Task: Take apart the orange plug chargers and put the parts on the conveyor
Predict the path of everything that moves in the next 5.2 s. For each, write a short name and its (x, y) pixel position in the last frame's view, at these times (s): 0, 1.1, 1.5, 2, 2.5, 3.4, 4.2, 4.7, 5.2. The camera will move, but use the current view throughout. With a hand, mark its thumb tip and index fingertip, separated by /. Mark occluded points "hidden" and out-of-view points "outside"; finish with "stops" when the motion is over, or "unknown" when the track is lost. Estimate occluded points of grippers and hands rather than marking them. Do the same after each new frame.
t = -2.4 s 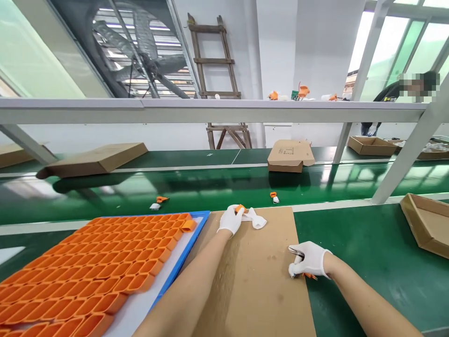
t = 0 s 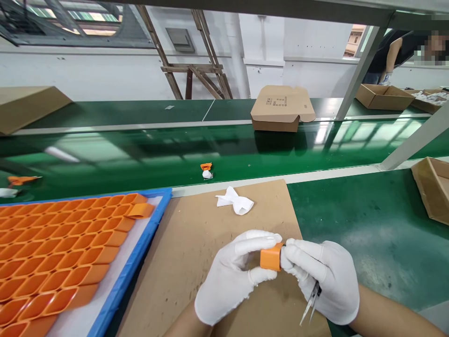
orange charger shell: (271, 257) (273, 260) (280, 269) (279, 258) (278, 266) (267, 246) (273, 256) stops
orange plug with wired circuit board: (288, 257) (291, 266) (296, 276) (287, 280) (285, 286) (280, 258) (289, 268) stops
metal tweezers: (311, 301) (315, 249) (316, 251) (304, 260) (298, 266) (299, 213) (292, 241) (289, 243) (289, 245)
left hand: (276, 275)/(275, 245) (280, 275)/(276, 251) (287, 287)/(286, 261) (286, 271)/(281, 240) (285, 269)/(286, 248) (275, 258)/(276, 235) (282, 263)/(284, 245) (281, 266)/(284, 245) (282, 267)/(285, 246)
right hand: (296, 257)/(282, 258) (287, 265)/(268, 249) (283, 278)/(271, 261) (278, 266)/(290, 266) (278, 255)/(280, 266) (300, 223)/(294, 216) (295, 240)/(282, 240) (305, 241)/(287, 242) (305, 243)/(288, 243)

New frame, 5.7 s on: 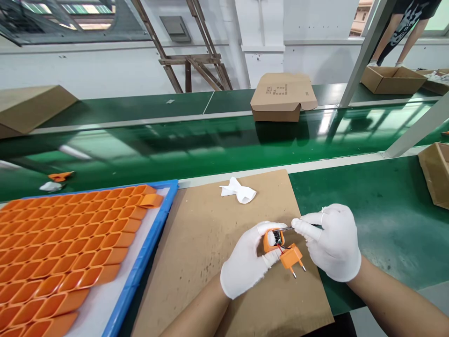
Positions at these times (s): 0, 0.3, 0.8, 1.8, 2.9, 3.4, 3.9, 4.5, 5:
orange plug with wired circuit board: (288, 252) (290, 256) (290, 258) (289, 257) (286, 263) (287, 258) (289, 258) (289, 252) (283, 253)
metal tweezers: (291, 227) (291, 230) (290, 230) (291, 230) (289, 227) (289, 229) (291, 247) (310, 218) (296, 224)
left hand: (284, 248)/(285, 230) (285, 252)/(287, 233) (285, 253)/(287, 235) (284, 252)/(287, 233) (286, 253)/(289, 233) (285, 249)/(286, 232) (287, 250)/(288, 234) (283, 248)/(286, 227) (275, 244)/(283, 225)
right hand: (309, 224)/(292, 225) (303, 228)/(289, 228) (305, 228)/(292, 229) (306, 225)/(292, 226) (302, 218)/(292, 227) (304, 223)/(288, 223) (294, 241)/(284, 242) (306, 218)/(298, 214) (303, 223)/(297, 223)

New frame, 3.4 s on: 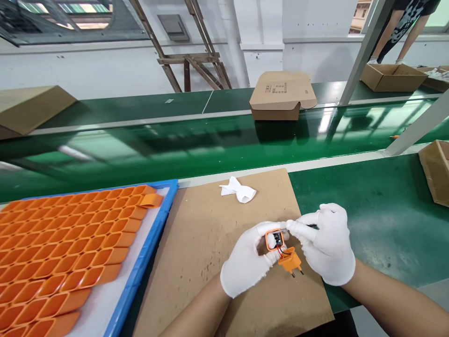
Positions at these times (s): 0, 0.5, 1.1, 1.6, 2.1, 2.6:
orange charger shell: (274, 240) (273, 241) (276, 236) (271, 239) (274, 250) (276, 259)
orange plug with wired circuit board: (287, 256) (289, 257) (289, 251) (283, 252) (278, 273) (282, 284)
metal tweezers: (289, 227) (290, 245) (310, 217) (296, 223) (317, 235) (316, 249)
left hand: (285, 247)/(286, 230) (287, 249)/(288, 233) (282, 246)/(286, 226) (275, 243)/(283, 224) (284, 259)/(288, 249) (284, 276)/(286, 263)
right hand: (304, 222)/(288, 222) (294, 240)/(284, 241) (306, 217)/(297, 212) (303, 221)/(297, 222) (325, 234)/(326, 234) (315, 254)/(315, 255)

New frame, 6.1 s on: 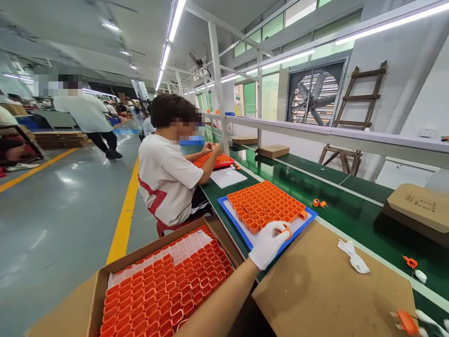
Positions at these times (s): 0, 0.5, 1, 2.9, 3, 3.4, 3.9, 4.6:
metal tweezers: hidden (419, 319) (405, 324) hidden (336, 240) (354, 262) (395, 316) (421, 334)
orange charger shell: (287, 231) (365, 287) (364, 290) (357, 288) hidden hidden hidden (367, 290)
orange plug with wired circuit board: hidden (405, 292) (400, 291) hidden hidden hidden (385, 298) (405, 285)
orange plug with wired circuit board: (415, 269) (415, 269) (415, 269) hidden (328, 234) (329, 255) stops
left hand: (289, 235)/(286, 237) (383, 283)/(381, 286) (388, 290)/(377, 307) (364, 273)/(367, 273) (328, 235)/(330, 234) unknown

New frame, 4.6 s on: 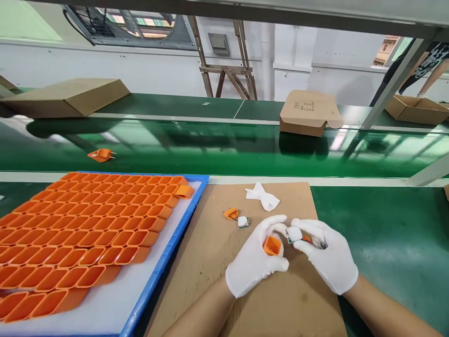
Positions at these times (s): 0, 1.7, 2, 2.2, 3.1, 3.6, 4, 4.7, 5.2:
metal tweezers: (318, 242) hidden (321, 283) (318, 284) (327, 275) (316, 235) (311, 236) (304, 238) (310, 240)
orange charger shell: (272, 245) (278, 250) (278, 250) (278, 249) (281, 240) (288, 259) (287, 245) (286, 261) (285, 263)
orange plug with wired circuit board: (298, 236) hidden (294, 253) (294, 252) (296, 238) (303, 255) (299, 249) (297, 278) (293, 286)
left hand: (291, 262)/(285, 223) (282, 264)/(289, 235) (283, 268)/(290, 237) (284, 266)/(289, 235) (287, 251)/(286, 226) (294, 281)/(296, 248) (291, 253)/(291, 230) (299, 264)/(302, 246) (301, 268)/(303, 249)

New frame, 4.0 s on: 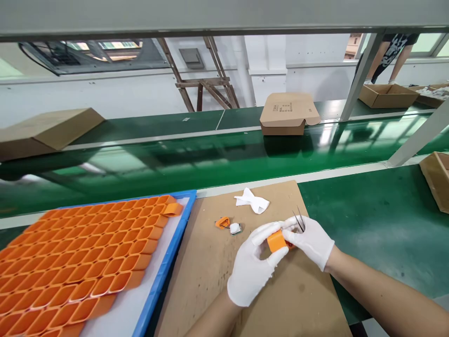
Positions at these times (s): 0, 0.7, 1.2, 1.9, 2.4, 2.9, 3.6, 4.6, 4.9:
metal tweezers: (299, 229) (293, 232) (298, 233) (305, 234) (303, 235) (293, 263) (304, 222) (298, 235) (296, 239)
orange charger shell: (277, 242) (277, 257) (276, 259) (279, 248) (276, 241) (279, 243) (278, 245) (277, 257) (276, 249)
orange plug with wired circuit board: (289, 243) (289, 271) (285, 277) (291, 255) (286, 250) (283, 242) (292, 251) (281, 281) (284, 264)
left hand: (282, 249)/(280, 227) (290, 257)/(290, 240) (291, 260)/(290, 242) (281, 251)/(282, 235) (272, 244)/(279, 224) (277, 248)/(283, 229) (278, 245)/(282, 229) (291, 263)/(288, 236) (285, 254)/(282, 234)

